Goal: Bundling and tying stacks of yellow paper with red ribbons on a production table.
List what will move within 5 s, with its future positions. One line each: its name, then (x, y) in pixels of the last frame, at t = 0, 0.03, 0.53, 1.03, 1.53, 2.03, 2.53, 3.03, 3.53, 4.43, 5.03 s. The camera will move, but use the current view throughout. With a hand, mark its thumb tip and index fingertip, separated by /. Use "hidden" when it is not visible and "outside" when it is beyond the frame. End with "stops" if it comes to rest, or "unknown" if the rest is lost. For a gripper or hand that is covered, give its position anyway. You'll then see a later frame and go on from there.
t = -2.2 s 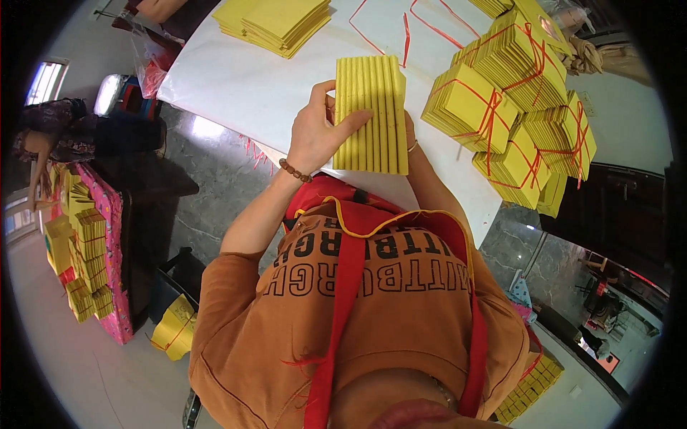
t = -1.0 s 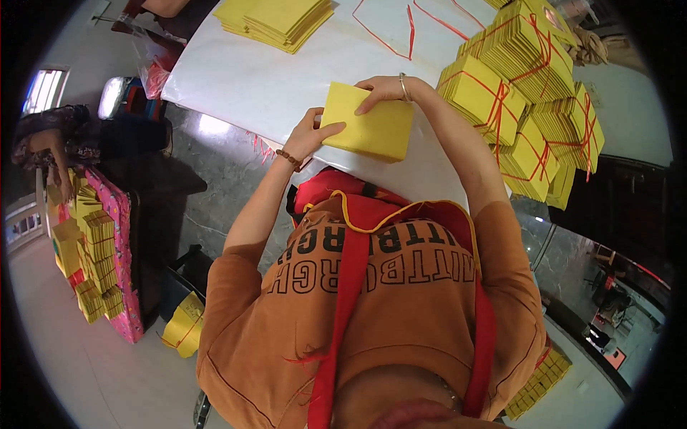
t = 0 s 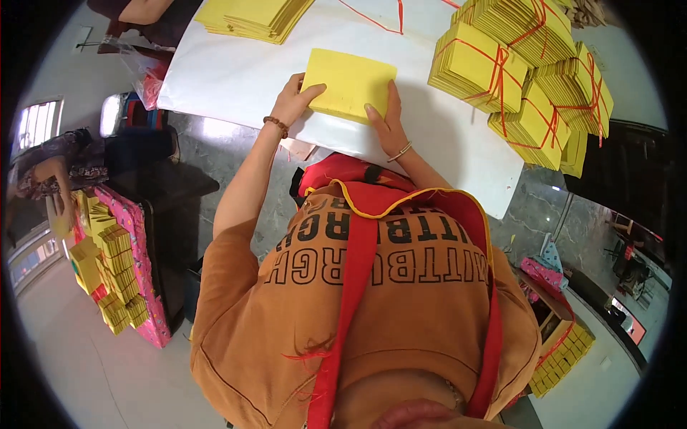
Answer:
stack of folded yellow paper: (266, 14) (266, 14) (266, 14) (266, 14) (277, 1) outside outside (322, 14) (323, 8) outside outside
left hand: (323, 85)/(310, 78) (323, 84)/(310, 78) (322, 71)/(309, 74) (262, 31)/(248, 48) (266, 8)/(263, 29) (304, 2)/(283, 5) (294, 11)/outside (318, 54)/(279, 4) (320, 49)/(287, 4) outside outside
right hand: (368, 107)/(390, 82) (368, 108)/(390, 82) (372, 103)/(384, 80) (335, 14)/outside outside outside outside (329, 49)/(324, 25) (321, 47)/(319, 19) outside outside

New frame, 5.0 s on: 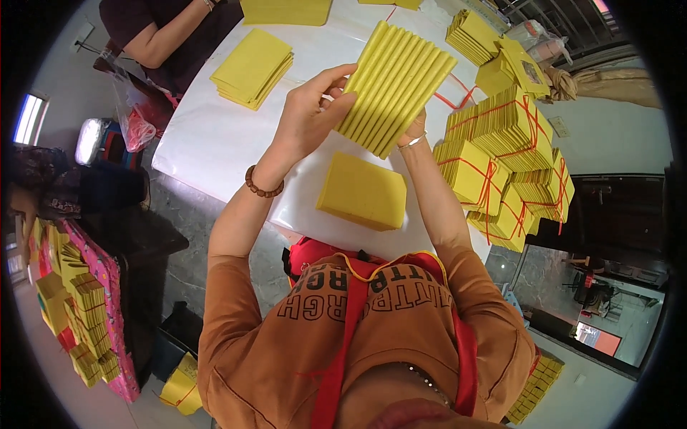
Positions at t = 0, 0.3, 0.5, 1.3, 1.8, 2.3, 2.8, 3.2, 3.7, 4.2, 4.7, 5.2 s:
stack of folded yellow paper: (395, 89) (390, 91) (388, 92) (376, 89) (347, 91) (331, 106) (313, 110) (318, 121) (317, 121) (326, 113) (326, 108) (333, 100)
left hand: (356, 98)/(353, 69) (356, 107)/(351, 72) (357, 109)/(349, 73) (362, 123)/(336, 62) (336, 133)/(299, 58) (322, 143)/(298, 81) (304, 134)/(294, 81) (301, 146)/(292, 111) (300, 141)/(285, 95) (305, 142)/(298, 105) (307, 129)/(293, 70) (318, 117)/(321, 67)
right hand: (414, 94)/(388, 73) (411, 98)/(383, 74) (411, 99)/(382, 76) (398, 98)/(377, 78) (342, 124)/(352, 84) (332, 135)/(336, 98) (335, 136)/(329, 90) (355, 155)/(370, 90) (339, 144)/(347, 97) (341, 133)/(350, 99) (344, 133)/(351, 97) (346, 124)/(362, 80)

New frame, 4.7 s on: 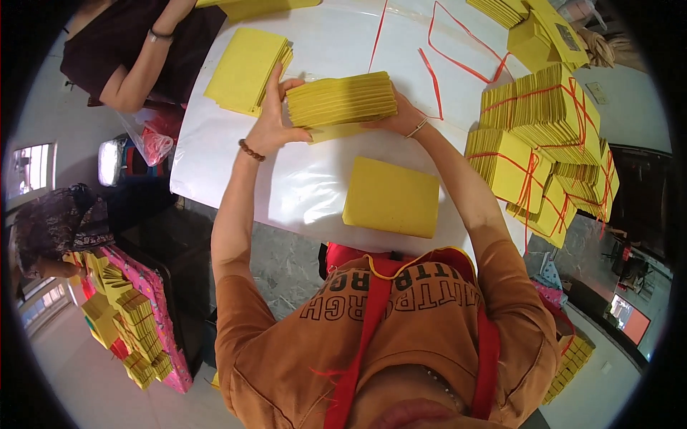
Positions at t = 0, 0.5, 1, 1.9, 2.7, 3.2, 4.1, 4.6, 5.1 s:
stack of folded yellow paper: (340, 104) (346, 95) (339, 94) (346, 93) (357, 92) (359, 94) (346, 91) (361, 74) (356, 66)
left hand: (319, 138)/(293, 69) (332, 118)/(324, 60) (336, 139)/(325, 102) (323, 97)/(300, 54) (365, 119)/(355, 45) (356, 111)/(351, 55) (347, 126)/(338, 99) (332, 117)/(293, 69) (346, 111)/(330, 77)
right hand: (366, 126)/(368, 83) (365, 120)/(376, 64) (352, 132)/(361, 65) (357, 126)/(368, 74) (352, 124)/(366, 71) (355, 122)/(367, 60) (358, 125)/(374, 67) (372, 98)/(371, 67) (397, 86)/(395, 54)

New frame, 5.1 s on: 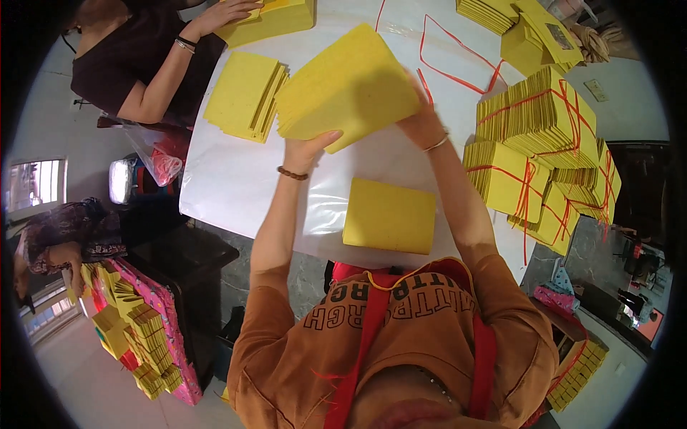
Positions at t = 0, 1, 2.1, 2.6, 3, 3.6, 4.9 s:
stack of folded yellow paper: (347, 89) (356, 131) (365, 93) (381, 141) (384, 255) (355, 197) (389, 195)
left hand: (339, 134)/(323, 102) (335, 164)/(324, 124) (285, 101)/(291, 81) (256, 147)/(276, 108) (302, 231)/(333, 174) (311, 208)/(330, 188) (400, 255)/(376, 224)
right hand: (387, 106)/(385, 73) (374, 152)/(385, 106) (393, 112)/(377, 97) (428, 132)/(400, 124) (425, 252)/(393, 217) (471, 165)/(404, 148) (403, 153)/(391, 155)

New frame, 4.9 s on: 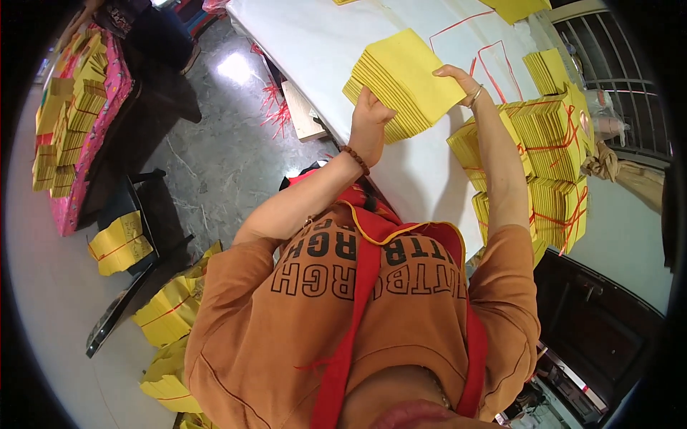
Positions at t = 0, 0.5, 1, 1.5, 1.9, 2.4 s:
stack of folded yellow paper: (406, 83) (406, 85) (406, 79) (407, 82) (389, 89) (385, 102)
left hand: (393, 112)/(390, 80) (382, 110)/(382, 96) (389, 61)/(379, 31) (381, 67)/(377, 46) (382, 66)/(383, 44) (336, 165)/(338, 165)
right hand: (435, 69)/(420, 73) (431, 72)/(418, 75) (426, 72)/(417, 75) (430, 71)/(435, 52) (417, 106)/(419, 87) (418, 100)/(420, 83)

